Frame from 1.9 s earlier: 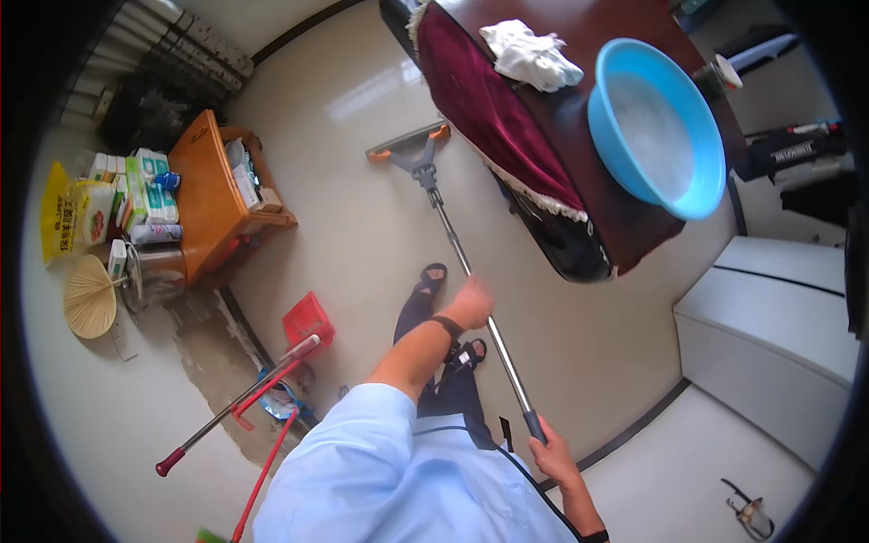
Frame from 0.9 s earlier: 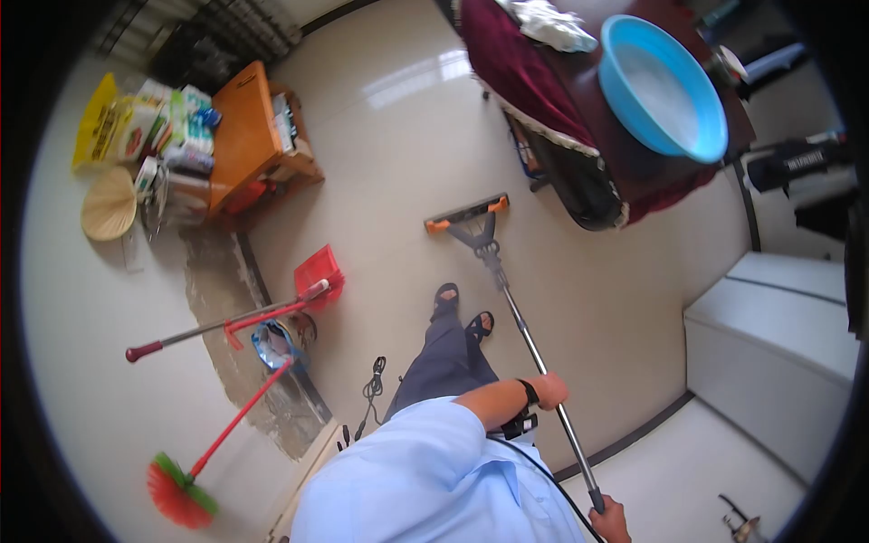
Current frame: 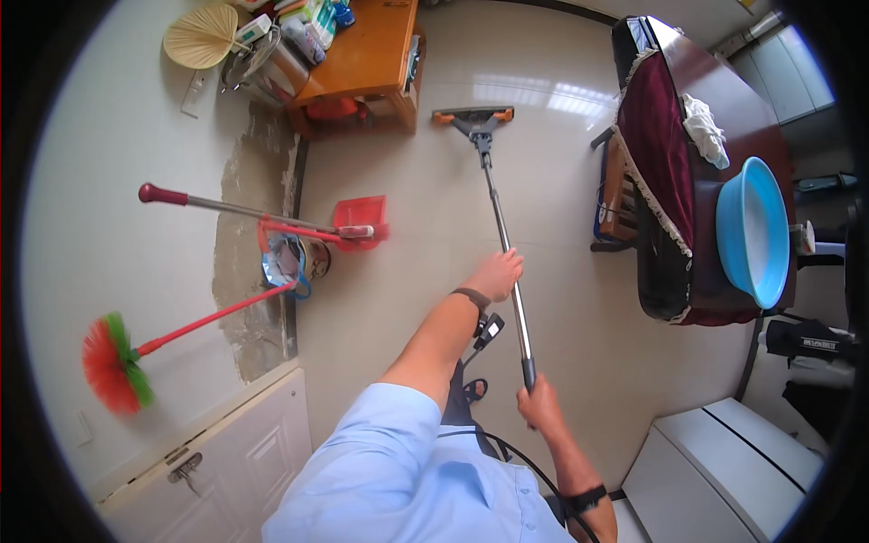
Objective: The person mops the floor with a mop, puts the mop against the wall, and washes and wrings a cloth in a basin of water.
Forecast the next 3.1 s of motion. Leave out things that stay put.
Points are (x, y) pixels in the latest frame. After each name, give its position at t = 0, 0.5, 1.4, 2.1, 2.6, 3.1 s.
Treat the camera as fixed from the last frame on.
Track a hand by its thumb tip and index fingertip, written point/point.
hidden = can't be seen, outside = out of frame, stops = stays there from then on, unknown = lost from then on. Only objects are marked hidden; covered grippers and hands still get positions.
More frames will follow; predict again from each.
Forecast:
sponge mop with grey and orange head: (498, 217) (489, 384) (477, 256) (476, 365) (481, 380) (495, 373)
red broom and dustpan set: (306, 225) (306, 225) (306, 225) (306, 225) (306, 225) (312, 199)
left hand: (509, 280)/(513, 273) (497, 455)/(506, 448) (489, 318)/(490, 313) (492, 400)/(497, 379) (201, 208)/(188, 207) (249, 135)/(250, 141)
right hand: (524, 389)/(533, 388) outside/(545, 542) (510, 446)/(512, 439) (547, 493)/(553, 486) (475, 375)/(480, 369) (544, 467)/(548, 463)

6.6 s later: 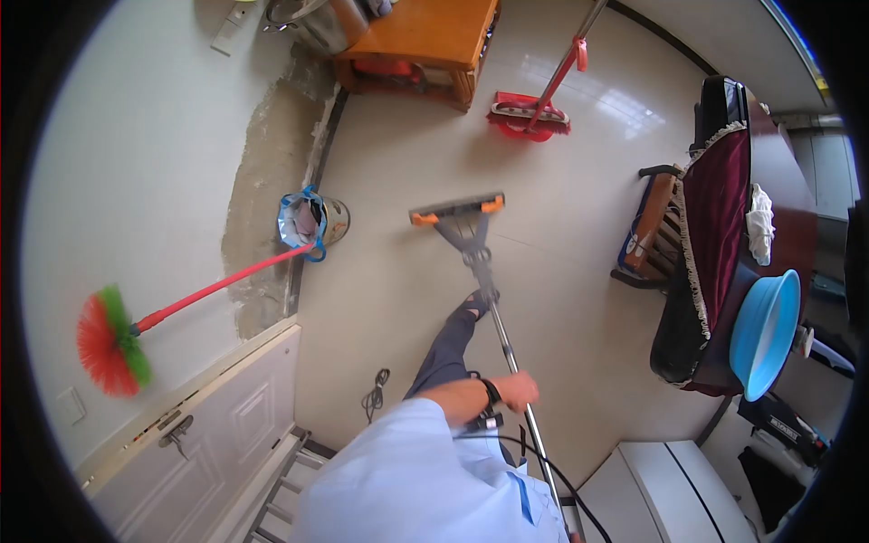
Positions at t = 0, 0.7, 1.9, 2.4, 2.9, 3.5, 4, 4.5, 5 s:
sponge mop with grey and orange head: (502, 337) (401, 273) (379, 295) (371, 259) (402, 312) (372, 190) (374, 203) (368, 204) (357, 234)
left hand: (509, 390)/(512, 386) (424, 312)/(423, 308) (403, 358)/(402, 357) (386, 324)/(384, 323) (417, 390)/(422, 388) (416, 232)/(417, 231) (383, 262)/(382, 260) (366, 253)/(364, 253) (358, 276)/(359, 275)
right hand: (559, 529)/(560, 529) (473, 453)/(480, 446) (422, 496)/(432, 493) (401, 466)/(410, 465) (446, 537)/(460, 538) (493, 373)/(503, 367) (397, 406)/(407, 408) (358, 380)/(367, 382) (358, 401)/(367, 401)

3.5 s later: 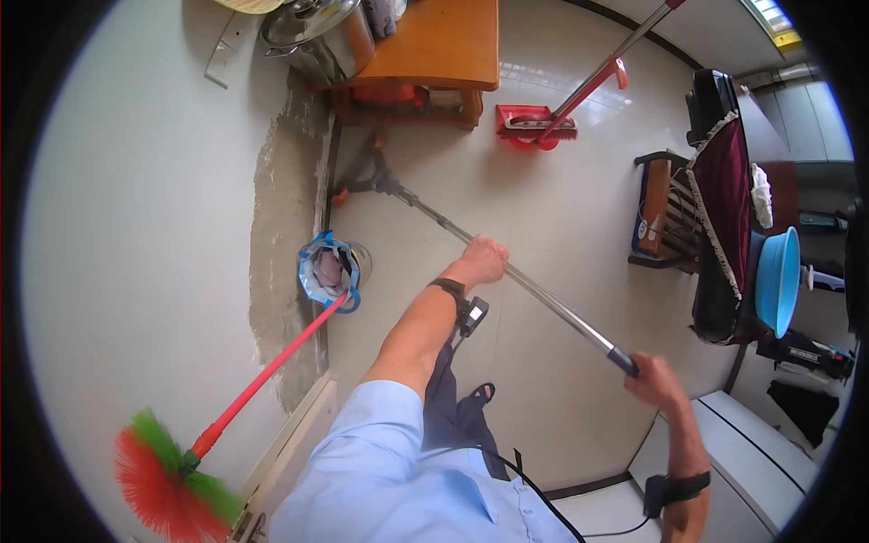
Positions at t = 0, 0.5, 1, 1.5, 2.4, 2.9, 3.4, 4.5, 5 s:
sponge mop with grey and orange head: (455, 231) (435, 243) (416, 243) (413, 278) (486, 360) (495, 438) (492, 328) (570, 374) (512, 443)
left hand: (498, 266)/(496, 265) (456, 302)/(454, 300) (424, 295)/(422, 295) (420, 321)/(420, 319) (511, 404)/(508, 403) (509, 482)/(509, 479) (491, 368)/(491, 365) (540, 413)/(539, 409) (484, 509)/(484, 508)
right hand: (634, 377)/(637, 369) (516, 438)/(524, 437) (455, 426)/(464, 425) (457, 446)/(465, 443) (562, 503)/(569, 500) outside (529, 486)/(530, 483) (535, 521)/(537, 519) outside

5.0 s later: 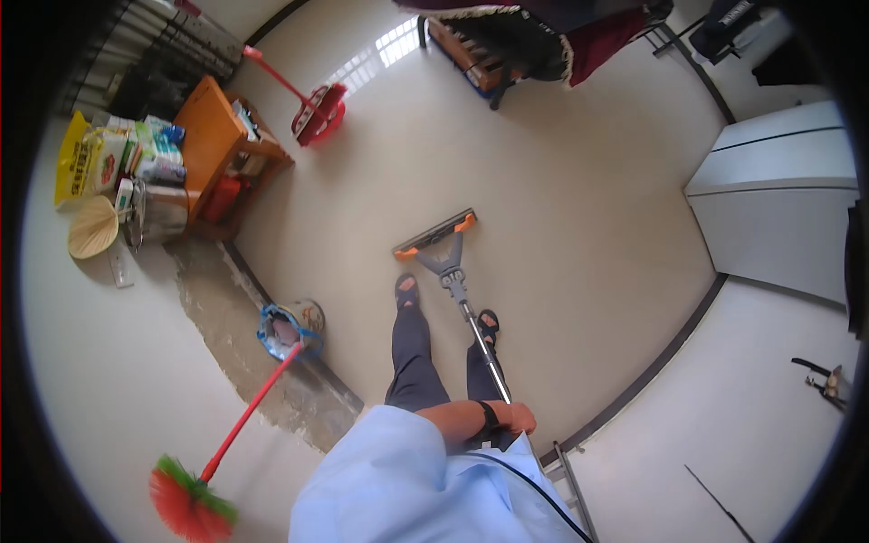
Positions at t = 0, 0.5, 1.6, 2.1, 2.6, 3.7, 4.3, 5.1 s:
sponge mop with grey and orange head: (483, 348) (479, 214) (473, 264) (491, 216) (592, 192) (520, 177) (451, 328) (414, 333)
left hand: (516, 435)/(518, 433) (494, 270)/(491, 263) (521, 302)/(517, 298) (561, 249)/(555, 248) (656, 188)/(653, 191) (568, 136)/(567, 136) (493, 274)/(494, 275) (444, 269)/(448, 272)
right hand: outside/(570, 540) (535, 400)/(539, 392) (645, 380)/(643, 364) (704, 287)/(700, 276) (754, 160)/(752, 156) (656, 56)/(649, 50) (579, 156)/(569, 148) (530, 159)/(511, 160)

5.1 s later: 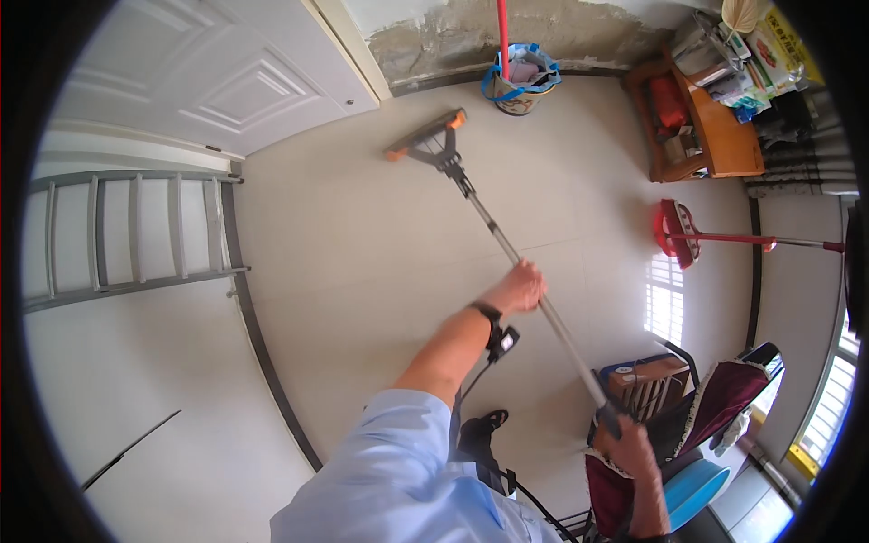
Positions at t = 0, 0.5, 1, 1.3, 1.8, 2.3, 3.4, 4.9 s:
sponge mop with grey and orange head: (496, 231) (488, 351) (339, 232) (347, 218) (468, 209) (498, 224) (505, 460) (539, 471)
left hand: (535, 292)/(529, 295) (513, 433)/(511, 431) (402, 266)/(389, 263) (398, 245)/(389, 235) (516, 263)/(510, 257) (527, 288)/(521, 289) (518, 506)/(520, 503) (542, 503)/(543, 499)
right hand: (612, 439)/(615, 421) (571, 527)/(579, 511) (488, 370)/(483, 339) (481, 329)/(471, 295) (610, 378)/(612, 348) (574, 422)/(584, 395) outside outside

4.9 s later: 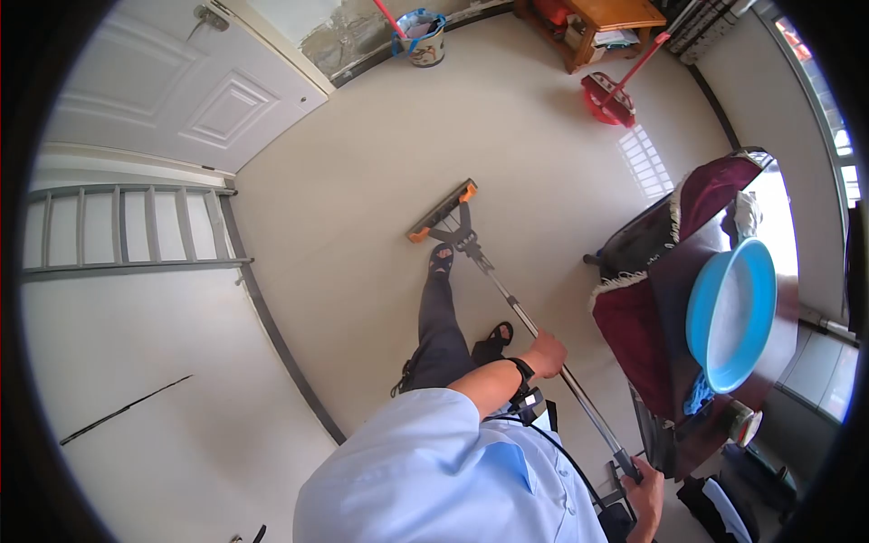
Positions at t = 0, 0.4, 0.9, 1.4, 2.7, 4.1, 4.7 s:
sponge mop with grey and orange head: (513, 303) (488, 309) (323, 303) (428, 276) (407, 263) (401, 331) (413, 327)
left hand: (546, 366)/(547, 361) (538, 365)/(538, 361) (368, 318)/(361, 317) (515, 304)/(510, 300) (479, 255)/(479, 251) (384, 382)/(385, 379) (381, 375)/(382, 373)
right hand: (626, 481)/(635, 461) (633, 455)/(639, 435) (427, 339)/(420, 323) (661, 320)/(664, 291) (671, 160)/(653, 150) (353, 497)/(369, 487) (323, 475)/(342, 471)

